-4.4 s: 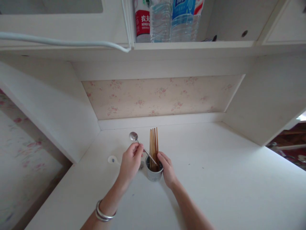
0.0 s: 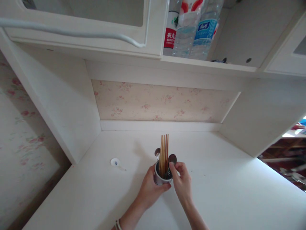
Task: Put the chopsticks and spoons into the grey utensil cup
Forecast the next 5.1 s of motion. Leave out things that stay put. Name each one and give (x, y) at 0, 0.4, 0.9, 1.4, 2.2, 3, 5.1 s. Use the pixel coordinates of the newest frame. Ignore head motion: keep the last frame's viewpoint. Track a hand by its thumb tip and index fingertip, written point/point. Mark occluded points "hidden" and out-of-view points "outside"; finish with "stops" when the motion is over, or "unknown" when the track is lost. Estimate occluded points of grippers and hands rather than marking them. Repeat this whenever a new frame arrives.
grey utensil cup: (163, 176) (165, 176) (166, 175) (166, 175) (167, 175) (165, 176) (194, 150)
bunch of wooden chopsticks: (164, 155) (164, 155) (164, 155) (164, 155) (164, 155) (164, 155) (202, 135)
round-bowled metal spoon: (158, 158) (158, 158) (158, 158) (158, 158) (158, 158) (158, 158) (196, 135)
oval-bowled metal spoon: (171, 164) (170, 166) (170, 166) (170, 166) (170, 166) (170, 166) (203, 142)
white ceramic spoon: (117, 164) (117, 164) (119, 166) (116, 167) (164, 161) (160, 171) (195, 143)
left hand: (170, 186)/(163, 164) (171, 185)/(165, 165) (120, 161)/(120, 164) (113, 162)/(111, 165) (161, 150)/(158, 154) (149, 166)/(141, 175) (150, 169)/(144, 179)
right hand: (172, 165)/(174, 169) (161, 183)/(164, 164) (159, 181)/(162, 166) (160, 181)/(163, 165) (160, 182)/(163, 163) (158, 183)/(163, 166) (192, 153)/(206, 146)

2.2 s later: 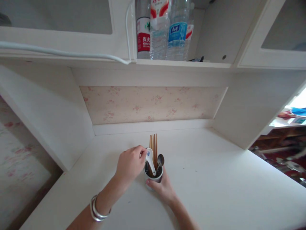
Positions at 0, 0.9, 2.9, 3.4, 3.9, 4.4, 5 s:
grey utensil cup: (154, 174) (152, 175) (185, 147) (181, 147) stops
bunch of wooden chopsticks: (154, 151) (154, 151) (190, 132) (187, 131) stops
round-bowled metal spoon: (148, 158) (148, 158) (186, 132) (182, 132) stops
oval-bowled metal spoon: (159, 164) (159, 164) (192, 139) (188, 138) stops
white ceramic spoon: (151, 160) (148, 170) (185, 140) (181, 139) stops
left hand: (146, 150)/(145, 154) (138, 167)/(131, 176) (139, 170)/(134, 180) (139, 170)/(134, 180) (140, 172)/(138, 181) stops
right hand: (148, 181)/(152, 163) (146, 183)/(152, 166) (183, 150)/(196, 142) (158, 157)/(158, 167) (137, 168)/(137, 176) stops

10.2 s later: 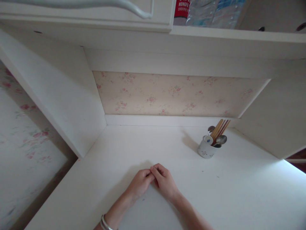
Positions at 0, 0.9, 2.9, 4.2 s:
grey utensil cup: (207, 149) (207, 149) hidden (144, 194)
bunch of wooden chopsticks: (218, 132) (218, 132) hidden (128, 164)
round-bowled metal spoon: (211, 132) (211, 132) hidden (135, 161)
oval-bowled metal spoon: (219, 141) (219, 141) hidden (126, 168)
white ceramic spoon: (208, 140) (208, 140) hidden (141, 167)
left hand: (156, 172)/(157, 182) (156, 173)/(156, 182) (157, 171)/(151, 181) (124, 150)/(130, 150)

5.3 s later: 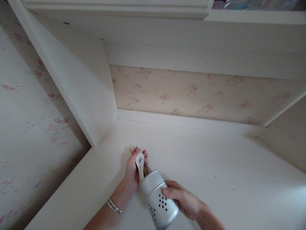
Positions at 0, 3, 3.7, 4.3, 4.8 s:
grey utensil cup: (159, 200) (156, 195) (153, 198) (170, 171) (170, 134)
round-bowled metal spoon: hidden (130, 138) (119, 132) stops
oval-bowled metal spoon: hidden (137, 132) (144, 128) (135, 131) (135, 131)
right hand: (163, 191)/(152, 192) (168, 215)/(155, 203) (166, 220)/(152, 205) (173, 182)/(167, 160) (165, 137)/(174, 132)

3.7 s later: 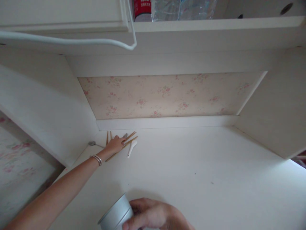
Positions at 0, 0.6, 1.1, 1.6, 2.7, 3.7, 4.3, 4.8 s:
grey utensil cup: (116, 216) (134, 181) (145, 139) hidden (132, 132) stops
bunch of wooden chopsticks: (122, 144) (120, 149) (118, 146) (113, 143) (115, 147) stops
oval-bowled metal spoon: (124, 137) (113, 141) stops
white ceramic spoon: (132, 147) (132, 147) (132, 147) (132, 147) (129, 144) (103, 140) (106, 139) (106, 139)
left hand: (125, 142)/(126, 141) (112, 144)/(116, 141) (114, 158)/(118, 154) (114, 156)/(117, 153) (127, 153)/(127, 145) (105, 143)/(105, 142) (132, 165)/(129, 174) (137, 173)/(132, 182)
right hand: outside/(120, 222) (137, 193)/(138, 168) (142, 143)/(151, 135) unknown

